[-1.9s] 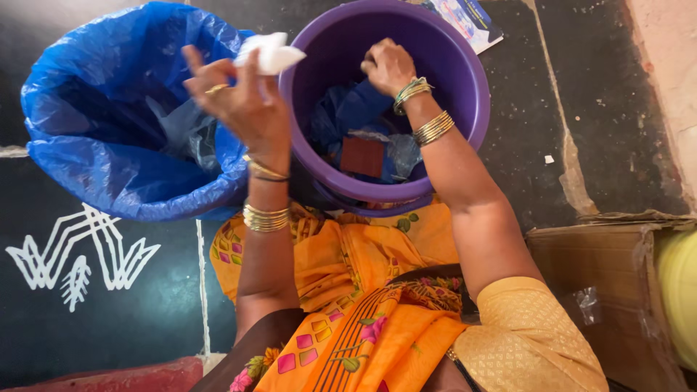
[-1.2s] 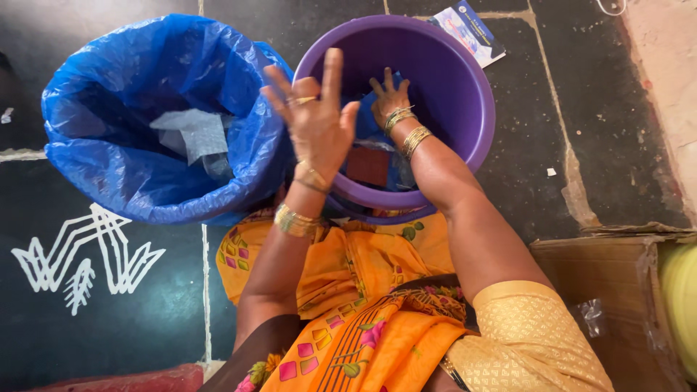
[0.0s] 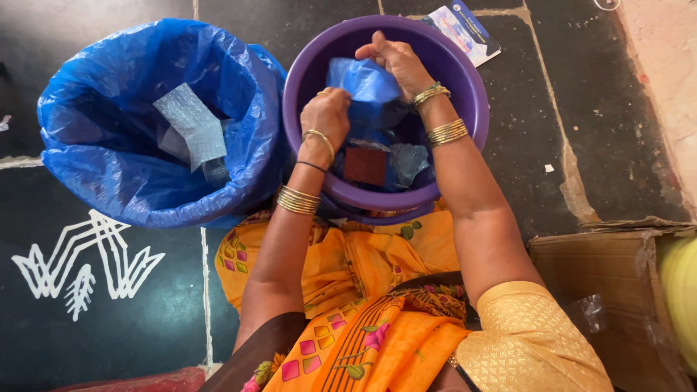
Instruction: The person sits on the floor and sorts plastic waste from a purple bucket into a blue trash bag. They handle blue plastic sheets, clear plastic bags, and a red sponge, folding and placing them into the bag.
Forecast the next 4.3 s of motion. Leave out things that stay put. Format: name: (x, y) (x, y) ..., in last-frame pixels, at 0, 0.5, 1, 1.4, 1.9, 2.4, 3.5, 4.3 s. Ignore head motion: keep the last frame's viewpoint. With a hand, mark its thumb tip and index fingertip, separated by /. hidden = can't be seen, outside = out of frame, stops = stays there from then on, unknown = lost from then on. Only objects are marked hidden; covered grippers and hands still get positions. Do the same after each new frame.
blue plastic sheet: (364, 87) (350, 79) (338, 66) (317, 65) (319, 75) (341, 46) (354, 87) (357, 75)
left hand: (346, 102)/(345, 92) (332, 83)/(322, 91) (317, 71)/(329, 70) (291, 74)/(313, 67) (296, 72)/(315, 65) (339, 92)/(324, 68) (313, 77)/(318, 69) (305, 81)/(308, 70)
right hand: (378, 34)/(360, 56) (361, 78)/(356, 74) (338, 93)/(350, 80) (327, 99)/(326, 72) (334, 83)/(341, 70) (401, 24)/(399, 19) (373, 59)/(371, 60) (394, 50)/(387, 45)

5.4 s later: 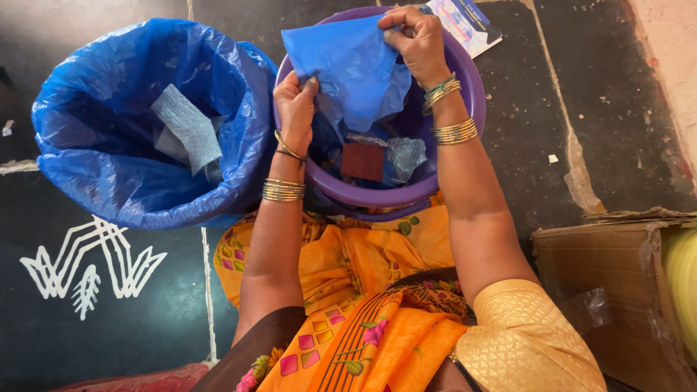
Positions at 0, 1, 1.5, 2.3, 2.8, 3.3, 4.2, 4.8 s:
blue plastic sheet: (351, 68) (340, 58) (352, 76) (342, 58) (344, 56) (327, 70) (319, 75) (328, 64)
left hand: (316, 77)/(319, 68) (317, 71)/(319, 66) (306, 74)/(311, 69) (305, 70)/(305, 63) (312, 70)/(308, 57) (317, 75)/(321, 68) (297, 67)/(306, 56) (314, 74)/(320, 70)
right hand: (384, 36)/(382, 27) (369, 54)/(365, 45) (383, 39)/(372, 44) (389, 33)/(372, 13) (365, 56)/(367, 43) (346, 65)/(348, 26) (337, 63)/(335, 69) (346, 71)/(353, 32)

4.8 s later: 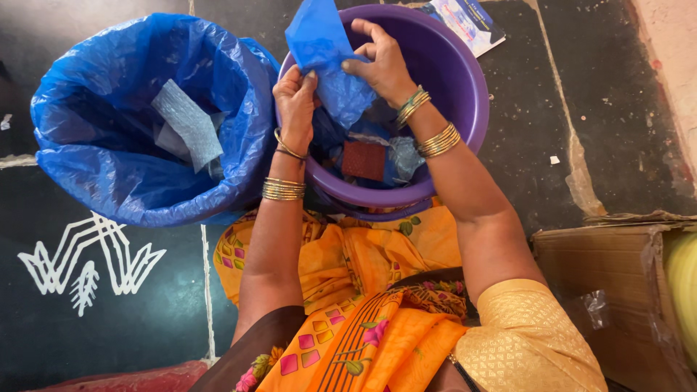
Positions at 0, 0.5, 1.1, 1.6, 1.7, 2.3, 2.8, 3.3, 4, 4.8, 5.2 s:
blue plastic sheet: (329, 61) (340, 65) (333, 73) (333, 71) (335, 71) (328, 61) (335, 66) (339, 69) (334, 80) (338, 83) (330, 80)
left hand: (315, 71)/(320, 67) (316, 72)/(322, 66) (329, 79)/(307, 46) (325, 80)/(305, 48) (327, 80)/(307, 50) (314, 70)/(318, 62) (322, 73)/(324, 69) (322, 70)/(323, 73) (328, 74)/(316, 61) (333, 77)/(312, 49) (324, 75)/(321, 82)
right hand: (347, 68)/(354, 29) (358, 68)/(346, 57) (341, 81)/(337, 27) (354, 60)/(354, 39) (347, 70)/(344, 58) (363, 56)/(343, 35) (342, 68)/(344, 57) (350, 66)/(345, 64) (342, 70)/(342, 64) (345, 79)/(338, 68) (340, 87)/(346, 81)

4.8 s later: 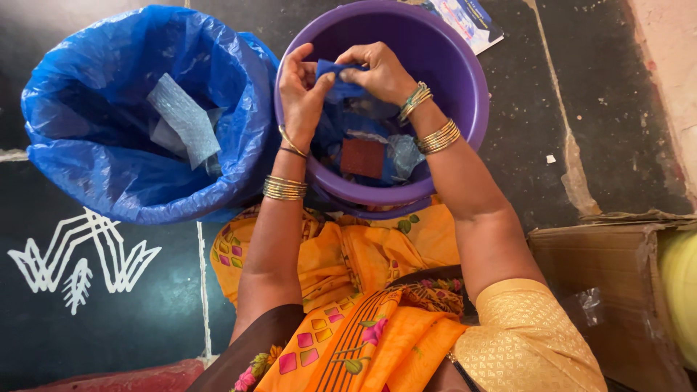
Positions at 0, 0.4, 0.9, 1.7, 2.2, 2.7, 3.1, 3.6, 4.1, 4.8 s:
blue plastic sheet: (337, 79) (328, 76) (325, 76) (329, 71) (333, 76) (332, 66) (334, 66) (341, 71) (338, 65) (347, 69)
left hand: (332, 73)/(311, 44) (322, 71)/(319, 78) (314, 65)/(312, 63) (323, 69)/(335, 65) (305, 55)/(326, 54) (318, 74)/(321, 58) (317, 68)/(321, 62) (313, 74)/(326, 70) (326, 74)/(318, 68) (340, 83)/(334, 90)
right hand: (343, 76)/(336, 64) (339, 84)/(344, 78) (357, 75)/(342, 17) (340, 71)/(331, 55) (362, 37)/(342, 52) (341, 70)/(340, 33) (344, 66)/(333, 53) (364, 51)/(353, 58) (346, 58)/(344, 26) (353, 58)/(351, 28)

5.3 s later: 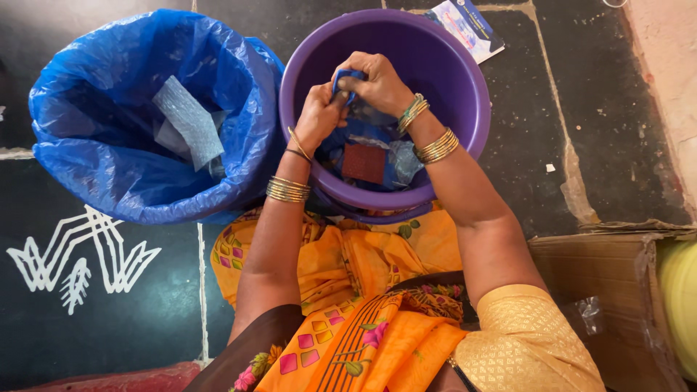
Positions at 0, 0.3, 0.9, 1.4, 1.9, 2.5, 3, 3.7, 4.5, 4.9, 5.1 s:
blue plastic sheet: (344, 78) (345, 78) (353, 76) (351, 61) (320, 64) (331, 61) (345, 83) (356, 75) (358, 92) (346, 97) (343, 88)
left hand: (348, 88)/(350, 101) (347, 86)/(346, 103) (347, 88)/(344, 104) (352, 89)/(348, 92) (318, 68)/(331, 70) (319, 70)/(332, 71) (333, 83)/(332, 83) (351, 91)/(347, 105) (326, 66)/(335, 76) (328, 78)/(327, 90) (322, 74)/(322, 88)
right hand: (341, 83)/(337, 80) (346, 74)/(342, 70) (361, 55)/(361, 51) (373, 55)/(368, 40) (334, 86)/(337, 73) (348, 62)/(358, 60) (342, 87)/(342, 45) (362, 42)/(362, 42) (359, 64)/(357, 63) (353, 80)/(354, 78) (363, 61)/(369, 65)

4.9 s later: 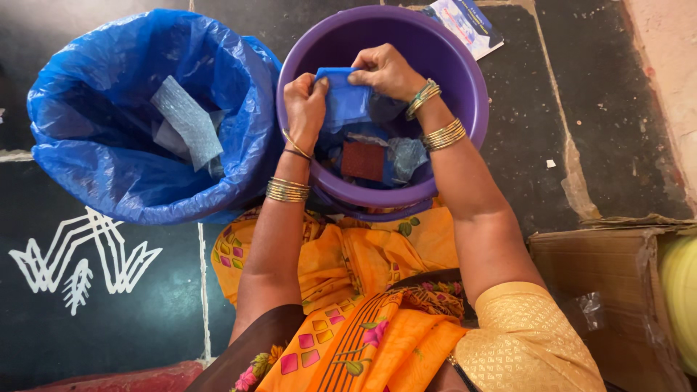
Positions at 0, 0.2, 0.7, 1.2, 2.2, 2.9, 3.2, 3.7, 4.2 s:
blue plastic sheet: (344, 96) (340, 87) (331, 84) (344, 68) (344, 60) (326, 60) (327, 70) (362, 66) (338, 86)
left hand: (326, 77)/(325, 89) (319, 73)/(320, 87) (314, 72)/(315, 82) (309, 64)/(328, 74) (310, 66)/(322, 80) (302, 65)/(321, 64) (301, 60)/(326, 70) (340, 86)/(339, 93) (336, 83)/(337, 79)
right hand: (350, 78)/(352, 77) (360, 60)/(366, 63) (344, 88)/(340, 81) (365, 67)/(354, 66) (361, 49)/(364, 54) (345, 85)/(330, 57) (339, 80)/(332, 65) (388, 19)/(393, 21) (368, 32)/(354, 20)

